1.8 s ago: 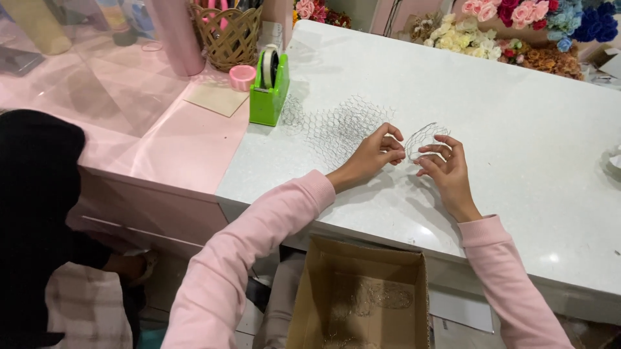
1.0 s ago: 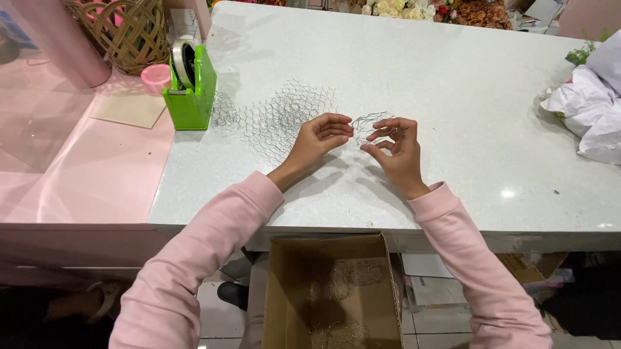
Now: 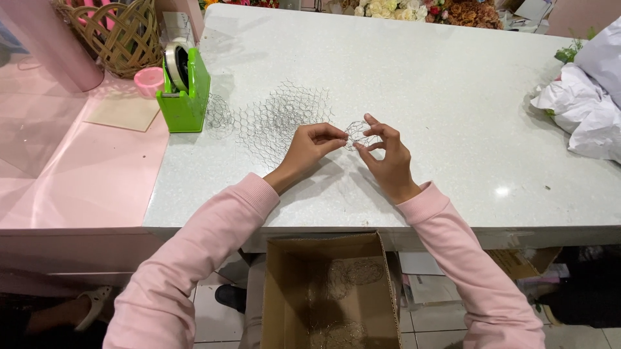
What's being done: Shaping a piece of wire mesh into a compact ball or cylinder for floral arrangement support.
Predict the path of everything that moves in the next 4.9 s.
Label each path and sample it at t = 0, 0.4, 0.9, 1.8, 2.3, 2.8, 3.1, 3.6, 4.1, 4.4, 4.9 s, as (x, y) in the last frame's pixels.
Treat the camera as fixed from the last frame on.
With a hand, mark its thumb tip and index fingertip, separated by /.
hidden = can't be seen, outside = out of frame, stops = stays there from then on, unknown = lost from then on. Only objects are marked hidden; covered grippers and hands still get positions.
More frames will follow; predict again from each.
small rolled wire mesh piece: (360, 137) (356, 139) (358, 136) (346, 144) (350, 137) (352, 129) (356, 131) (359, 118) (365, 126) (361, 129) (359, 114)
left hand: (345, 143)/(348, 133) (345, 141)/(344, 135) (348, 138)/(346, 130) (347, 138)/(344, 131) (343, 130)/(347, 125) (341, 127)/(343, 123) (344, 131)/(346, 125) (341, 128)/(343, 125) (347, 136)/(350, 131) (351, 140)/(349, 132) (345, 135)/(343, 129)
right hand: (355, 144)/(373, 128) (350, 153)/(368, 133) (359, 155)/(375, 130) (350, 138)/(352, 140) (357, 137)/(356, 132) (354, 138)/(354, 134) (360, 133)/(358, 131) (359, 134)/(363, 127) (363, 132)/(365, 130) (364, 132)/(368, 129) (373, 125)/(372, 111)

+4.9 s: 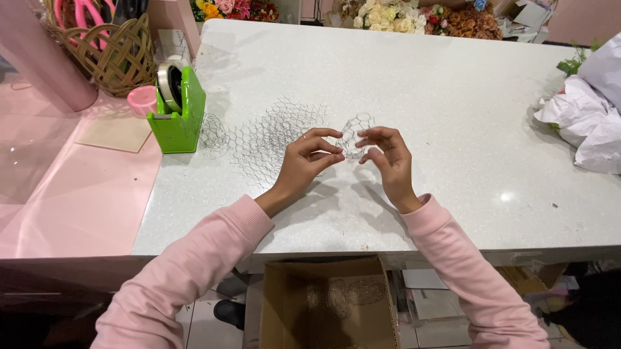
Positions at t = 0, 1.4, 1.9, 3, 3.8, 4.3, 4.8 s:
small rolled wire mesh piece: (356, 136) (349, 167) (347, 154) (359, 146) (357, 149) (351, 170) (357, 173)
left hand: (342, 157)/(341, 151) (343, 180)/(343, 175) (346, 170)/(344, 163) (343, 162)/(343, 156) (346, 166)/(345, 145) (343, 187)/(341, 180) (346, 188)/(342, 181)
right hand: (371, 147)/(370, 132) (356, 183)/(355, 170) (355, 178)/(360, 159) (373, 163)/(377, 146) (365, 168)/(368, 156) (357, 179)/(355, 174) (364, 182)/(362, 177)

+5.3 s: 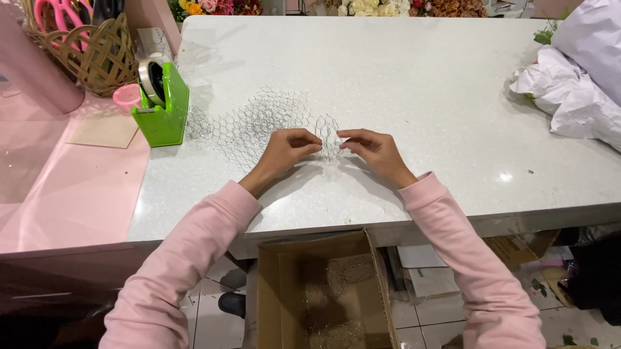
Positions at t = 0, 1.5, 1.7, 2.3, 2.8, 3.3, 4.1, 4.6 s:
small rolled wire mesh piece: (328, 137) (327, 124) (325, 125) (326, 125) (328, 129) (332, 140) (334, 141) (334, 147)
left hand: (322, 151)/(322, 145) (325, 138)/(327, 139) (324, 141)/(329, 140) (323, 137)/(327, 138) (316, 130)/(314, 124) (325, 135)/(322, 134) (327, 149)/(325, 133) (322, 157)/(322, 145)
right hand: (345, 145)/(338, 136) (342, 139)/(341, 140) (340, 140)/(342, 134) (337, 148)/(343, 122) (343, 144)/(347, 119) (337, 149)/(340, 126) (345, 151)/(342, 128) (342, 154)/(344, 142)

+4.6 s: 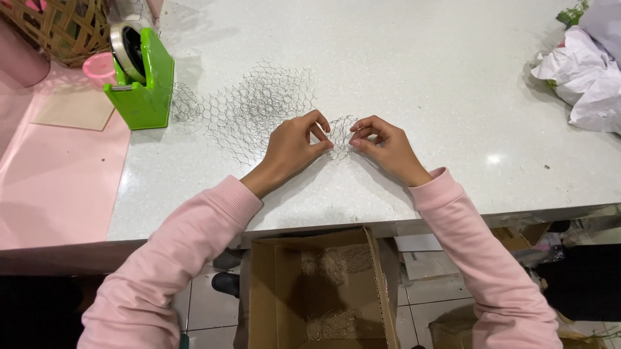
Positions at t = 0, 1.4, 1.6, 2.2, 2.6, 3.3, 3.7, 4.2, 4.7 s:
left hand: (326, 148)/(328, 134) (336, 151)/(338, 135) (336, 156)/(340, 144) (331, 140)/(326, 140) (323, 151)/(323, 150) (327, 156)/(327, 154) (328, 156)/(327, 152) (349, 143)/(334, 105) (355, 162)/(346, 115)
right hand: (349, 144)/(351, 131) (358, 144)/(353, 131) (358, 144)/(352, 129) (348, 149)/(354, 129) (353, 146)/(353, 129) (353, 155)/(354, 141) (351, 152)/(354, 138) (358, 140)/(358, 128) (340, 157)/(344, 143)

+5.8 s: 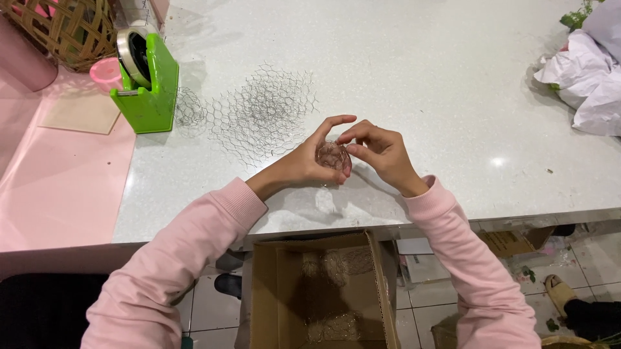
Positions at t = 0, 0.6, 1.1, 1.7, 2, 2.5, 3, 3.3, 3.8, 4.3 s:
small rolled wire mesh piece: (332, 157) (333, 163) (331, 161) (332, 159) (333, 158) (330, 151) (334, 155) (330, 129) (344, 130) (344, 124)
left hand: (344, 186)/(355, 121) (343, 191)/(359, 123) (341, 193)/(354, 119) (345, 180)/(354, 122) (345, 178)/(356, 125) (349, 163)/(349, 119) (338, 141)/(356, 130) (327, 118)/(336, 102) (339, 142)/(343, 98) (335, 137)/(336, 99)
right hand: (346, 149)/(341, 140) (345, 150)/(342, 155) (343, 152)/(345, 152) (345, 151)/(346, 145) (349, 144)/(346, 144) (344, 147)/(345, 138) (352, 141)/(348, 137) (351, 136)/(352, 115) (355, 142)/(352, 111) (348, 142)/(360, 102)

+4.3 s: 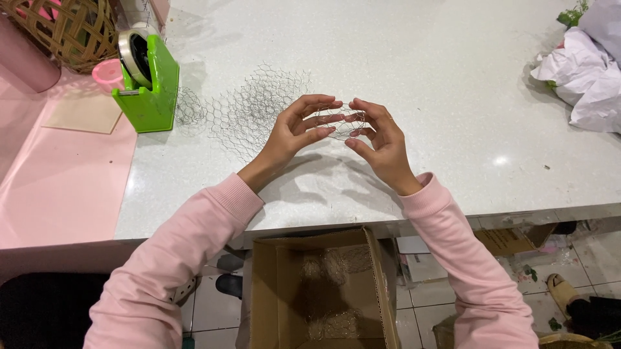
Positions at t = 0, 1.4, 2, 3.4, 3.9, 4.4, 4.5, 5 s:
small rolled wire mesh piece: (342, 122) (340, 124) (321, 110) (266, 61) (266, 61) (240, 69) (250, 62) hidden
flat wire mesh sheets: (259, 109) (259, 109) (259, 109) (317, 101) (300, 113) (301, 118) (305, 117) (307, 131)
left hand: (332, 135)/(332, 98) (343, 145)/(339, 102) (322, 117)/(313, 88) (281, 121)/(278, 115) (272, 84)/(282, 66) (234, 81)/(233, 80) (247, 76)/(245, 73) (205, 82)/(219, 79)
right hand: (345, 140)/(356, 100) (365, 124)/(357, 104) (364, 126)/(361, 102) (374, 85)/(375, 78) (304, 125)/(294, 99) (324, 132)/(323, 133) (318, 134)/(313, 128) (359, 80)/(371, 64)

